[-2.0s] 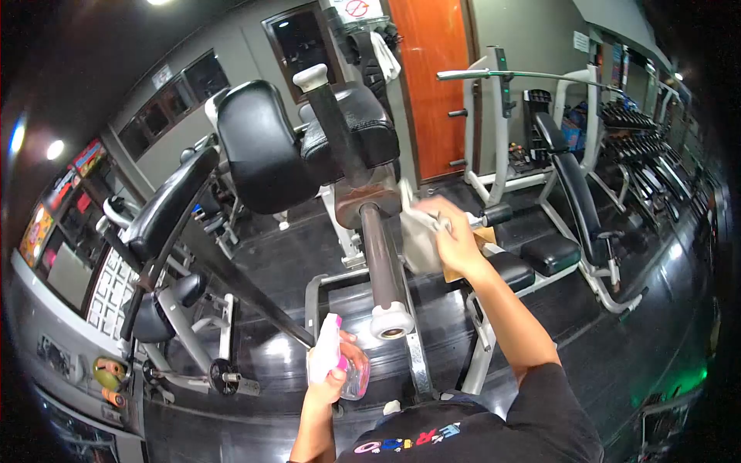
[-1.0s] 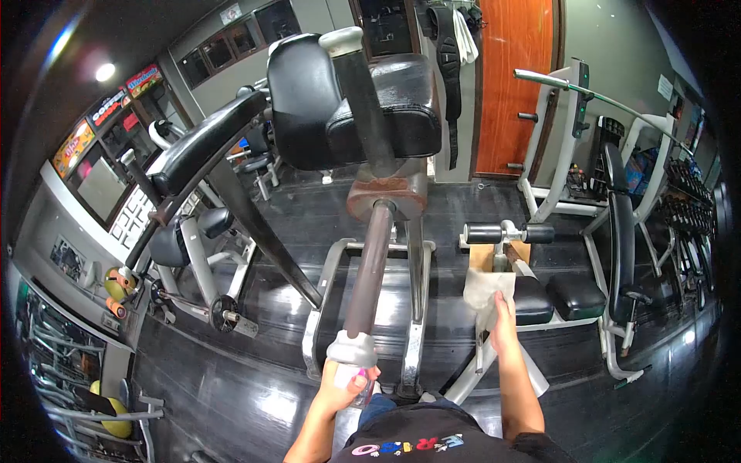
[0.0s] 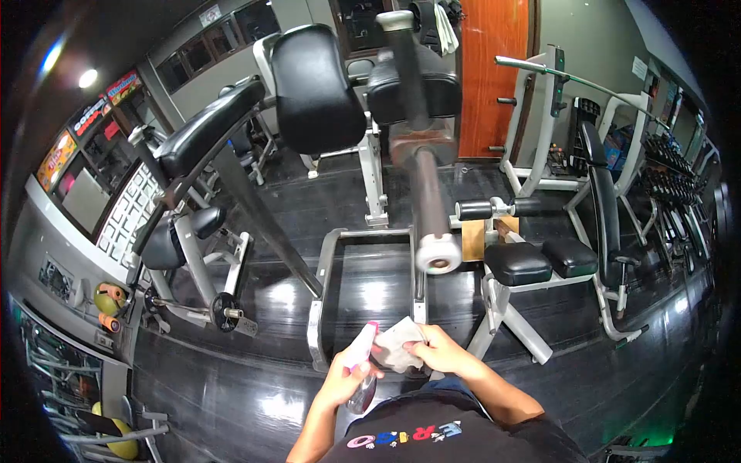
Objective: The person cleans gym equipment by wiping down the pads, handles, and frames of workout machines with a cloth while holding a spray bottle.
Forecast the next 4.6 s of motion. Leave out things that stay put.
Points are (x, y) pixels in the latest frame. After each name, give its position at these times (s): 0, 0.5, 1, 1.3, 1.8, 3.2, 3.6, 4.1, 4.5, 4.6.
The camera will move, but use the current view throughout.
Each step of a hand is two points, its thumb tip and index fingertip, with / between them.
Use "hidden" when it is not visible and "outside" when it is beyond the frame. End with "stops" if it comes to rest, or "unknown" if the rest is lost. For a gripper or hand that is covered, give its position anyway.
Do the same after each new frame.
spray bottle with pink and white nozzle: (360, 359) (326, 383) (368, 400) (467, 416) (523, 404) (640, 358) (634, 323) (605, 301) (604, 296) (605, 294)
light gray cleaning cloth: (398, 345) (364, 381) (403, 399) (494, 402) (538, 402) (647, 354) (627, 331) (626, 320) (617, 288) (616, 281)
left hand: (372, 365)/(377, 347) (334, 398)/(340, 377) (381, 420)/(383, 393) (481, 435)/(477, 404) (536, 417)/(528, 397) (643, 370)/(641, 359) (642, 328)/(633, 328) (614, 299)/(607, 304) (610, 291)/(603, 297) (611, 287)/(605, 295)
right hand: (405, 347)/(396, 341) (369, 386)/(366, 379) (422, 391)/(422, 380) (494, 407)/(499, 393) (541, 406)/(539, 397) (647, 359)/(643, 336) (629, 337)/(621, 332) (629, 315)/(624, 316) (620, 284)/(614, 286) (618, 276)/(612, 279)

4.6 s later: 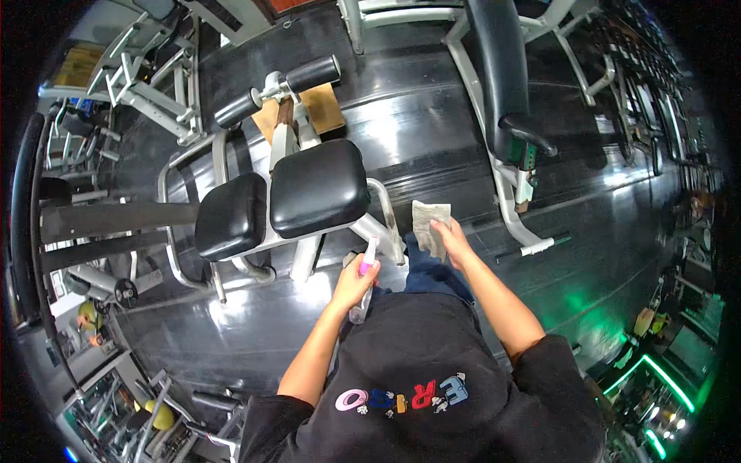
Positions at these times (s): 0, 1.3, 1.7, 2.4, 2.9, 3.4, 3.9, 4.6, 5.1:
spray bottle with pink and white nozzle: (365, 271) (351, 292) (349, 296) (350, 299) (343, 305) (353, 297) (374, 299) (363, 301) (357, 310)
light gray cleaning cloth: (430, 226) (389, 227) (373, 187) (394, 174) (397, 268) (391, 227) (397, 220) (393, 237) (392, 239)
left hand: (378, 262)/(376, 264) (365, 294)/(358, 287) (363, 301)/(355, 291) (363, 305)/(353, 295) (354, 309)/(345, 301) (366, 302)/(357, 295) (387, 306)/(373, 294) (375, 307)/(363, 300) (369, 318)/(358, 310)
right hand: (432, 219)/(428, 216) (398, 245)/(384, 235) (381, 196)/(370, 184) (395, 180)/(392, 174) (402, 249)/(388, 254) (399, 213)/(396, 219) (402, 217)/(400, 216) (390, 255)/(387, 236) (390, 258)/(387, 242)

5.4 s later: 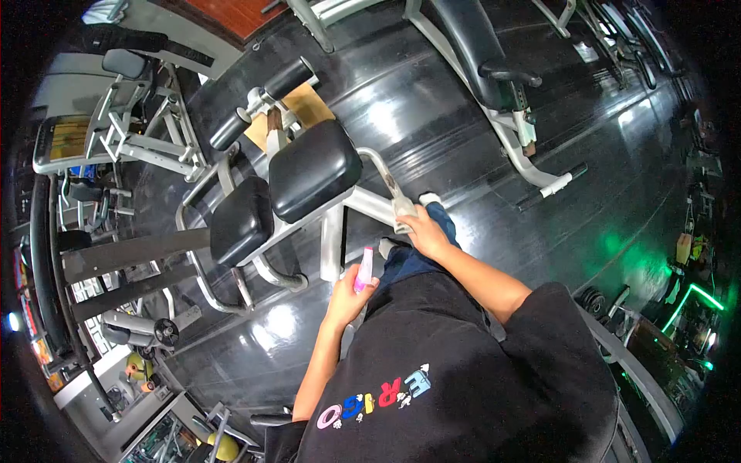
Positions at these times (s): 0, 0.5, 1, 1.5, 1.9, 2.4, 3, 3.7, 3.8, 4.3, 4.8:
spray bottle with pink and white nozzle: (364, 277) (356, 259) (376, 252) (380, 251) (374, 248) (338, 290) (360, 303) (294, 357) (280, 358) (251, 343) (247, 333)
light gray cleaning cloth: (403, 213) (367, 149) (362, 153) (383, 176) (408, 203) (405, 217) (441, 280) (430, 298) (419, 302) (310, 332) (291, 301)
left hand: (376, 282)/(365, 276) (368, 261)/(359, 256) (390, 250)/(380, 248) (393, 248)/(383, 248) (389, 251)/(376, 250) (351, 294)/(343, 287) (372, 312)/(362, 300) (296, 352)/(297, 346) (279, 353)/(282, 346) (251, 341)/(256, 334) (246, 328)/(255, 329)
right hand: (410, 232)/(399, 218) (378, 160)/(369, 153) (368, 161)/(361, 158) (391, 189)/(381, 188) (417, 215)/(410, 216) (407, 234)/(400, 222) (440, 285)/(439, 269) (427, 308)/(430, 275) (416, 310)/(420, 280) (308, 335)/(308, 323) (287, 303)/(289, 293)

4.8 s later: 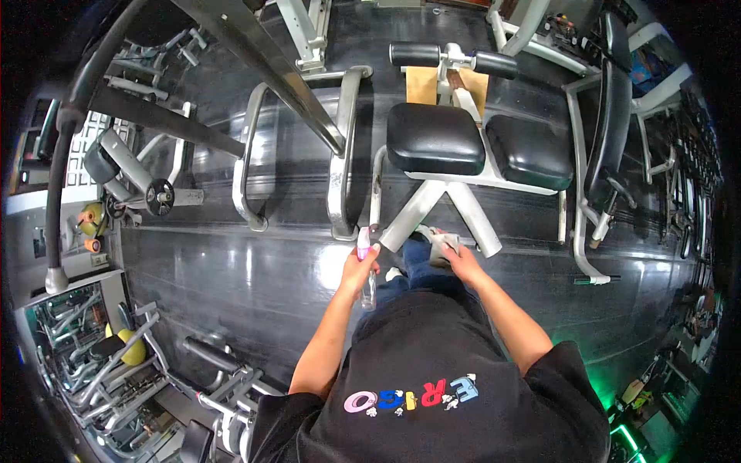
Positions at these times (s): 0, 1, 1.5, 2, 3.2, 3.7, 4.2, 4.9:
spray bottle with pink and white nozzle: (365, 253) (324, 226) (313, 216) (311, 219) (318, 216) (341, 207) (319, 227) (316, 228)
light gray cleaning cloth: (442, 247) (372, 217) (369, 192) (374, 228) (355, 222) (405, 196) (371, 206) (370, 180)
left hand: (377, 247)/(374, 254) (337, 229)/(335, 229) (324, 223)/(321, 221) (321, 226)/(320, 225) (328, 221)/(326, 220) (352, 215)/(343, 214) (329, 236)/(323, 225) (325, 236)/(319, 225)
right hand: (443, 246)/(438, 237) (378, 230)/(368, 210) (371, 206)/(369, 191) (376, 241)/(375, 226) (362, 236)/(357, 217) (408, 187)/(402, 187) (390, 192)/(377, 196) (364, 203)/(361, 190)

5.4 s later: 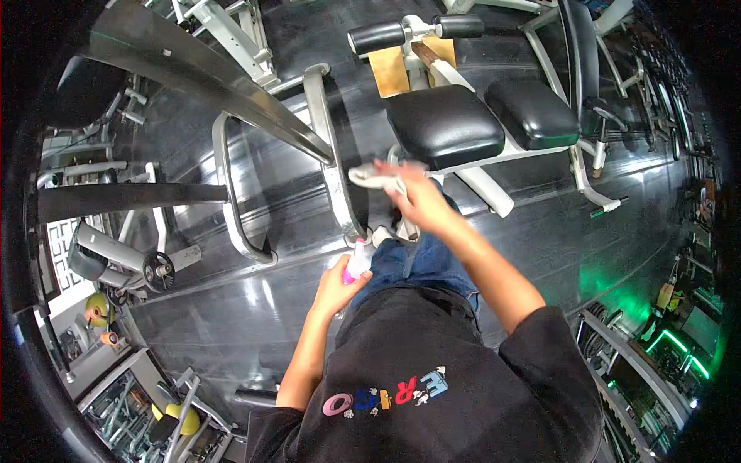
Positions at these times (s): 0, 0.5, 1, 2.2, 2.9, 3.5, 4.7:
spray bottle with pink and white nozzle: (354, 267) (343, 289) (355, 259) (345, 268) (339, 280) (348, 273) (351, 276)
light gray cleaning cloth: (374, 178) (404, 213) (432, 209) (393, 161) (343, 114) (375, 234) (411, 226)
left hand: (370, 274)/(356, 262) (359, 295)/(347, 284) (372, 271)/(358, 260) (361, 275)/(347, 266) (357, 282)/(343, 275) (364, 280)/(349, 269) (366, 285)/(352, 272)
right hand: (391, 191)/(377, 172) (401, 253)/(398, 239) (450, 202)/(437, 209) (395, 169)/(397, 163) (346, 119)/(349, 114) (368, 225)/(365, 218) (416, 207)/(416, 218)

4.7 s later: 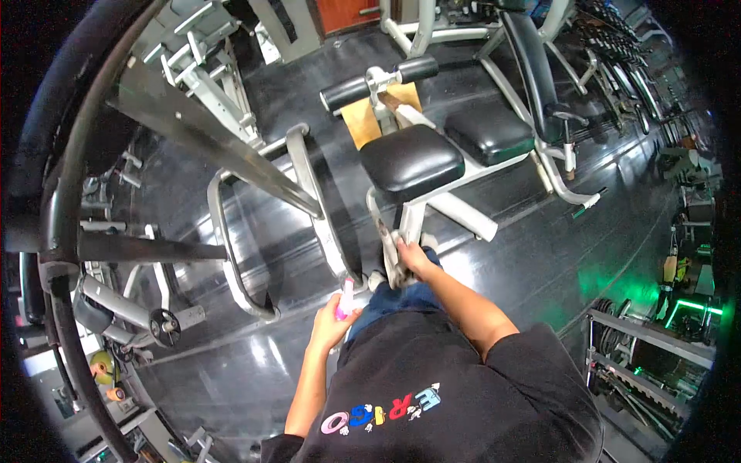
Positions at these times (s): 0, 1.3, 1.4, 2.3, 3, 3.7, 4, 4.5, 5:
spray bottle with pink and white nozzle: (345, 304) (448, 314) (451, 317) (393, 301) (367, 294) (386, 289) (448, 263) (570, 237) (587, 212)
light gray cleaning cloth: (396, 258) (484, 264) (485, 265) (411, 244) (413, 265) (420, 290) (489, 277) (589, 237) (597, 213)
left hand: (360, 310)/(346, 301) (464, 316)/(450, 312) (468, 318)/(453, 315) (409, 307)/(388, 304) (383, 301)/(366, 291) (402, 294)/(385, 286) (465, 274)/(447, 262) (580, 244)/(571, 236) (597, 225)/(587, 216)
right hand: (397, 239)/(400, 250) (485, 261)/(479, 259) (487, 262)/(481, 261) (413, 239)/(411, 240) (414, 260)/(407, 253) (428, 294)/(425, 290) (494, 273)/(490, 276) (603, 233)/(584, 230) (605, 211)/(585, 208)

